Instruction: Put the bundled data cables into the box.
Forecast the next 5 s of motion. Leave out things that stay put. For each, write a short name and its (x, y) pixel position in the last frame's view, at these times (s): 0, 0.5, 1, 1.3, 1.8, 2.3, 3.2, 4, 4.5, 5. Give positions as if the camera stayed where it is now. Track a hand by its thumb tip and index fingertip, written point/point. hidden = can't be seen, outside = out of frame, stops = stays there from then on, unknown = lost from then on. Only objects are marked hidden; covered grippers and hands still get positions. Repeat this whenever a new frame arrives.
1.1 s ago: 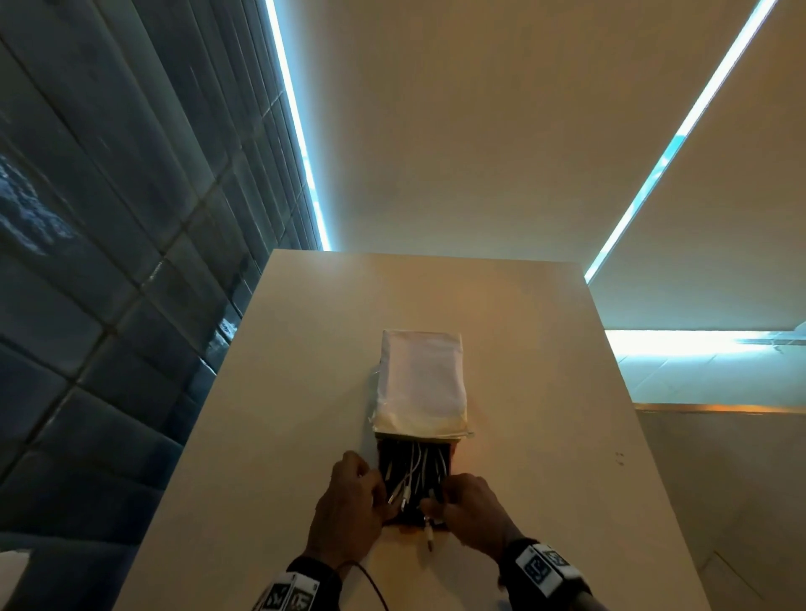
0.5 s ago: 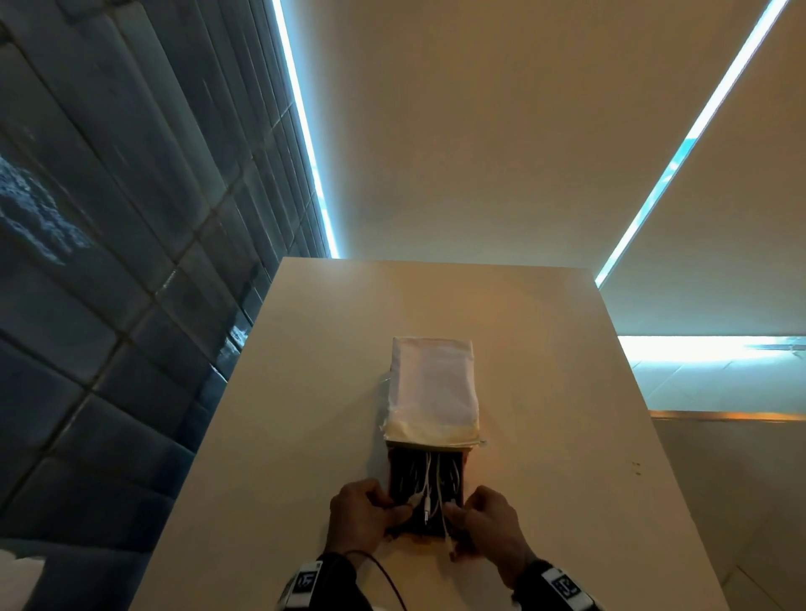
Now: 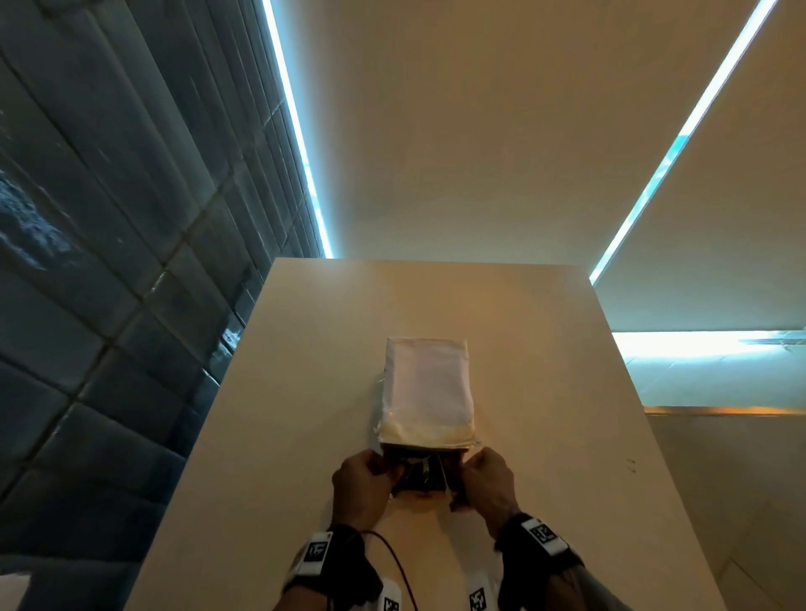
dark box drawer: (424, 475) (423, 473) (424, 473) (425, 472) (423, 471) (427, 473) (423, 470) (424, 467) (422, 463) (424, 458)
left hand: (407, 467)/(396, 474) (399, 487)/(388, 474) (399, 476)/(401, 476) (408, 482)/(404, 457) (421, 492)/(409, 476) (425, 485)/(408, 465) (408, 477)/(390, 480) (399, 472)/(387, 467) (392, 467)/(384, 457) (391, 454)/(385, 438)
right hand: (446, 455)/(465, 473) (462, 486)/(463, 494) (447, 484)/(444, 486) (459, 487)/(445, 445) (429, 466)/(433, 471) (434, 475)/(441, 476) (422, 472)/(436, 478) (431, 468)/(449, 469) (428, 467)/(452, 462) (443, 451)/(454, 456)

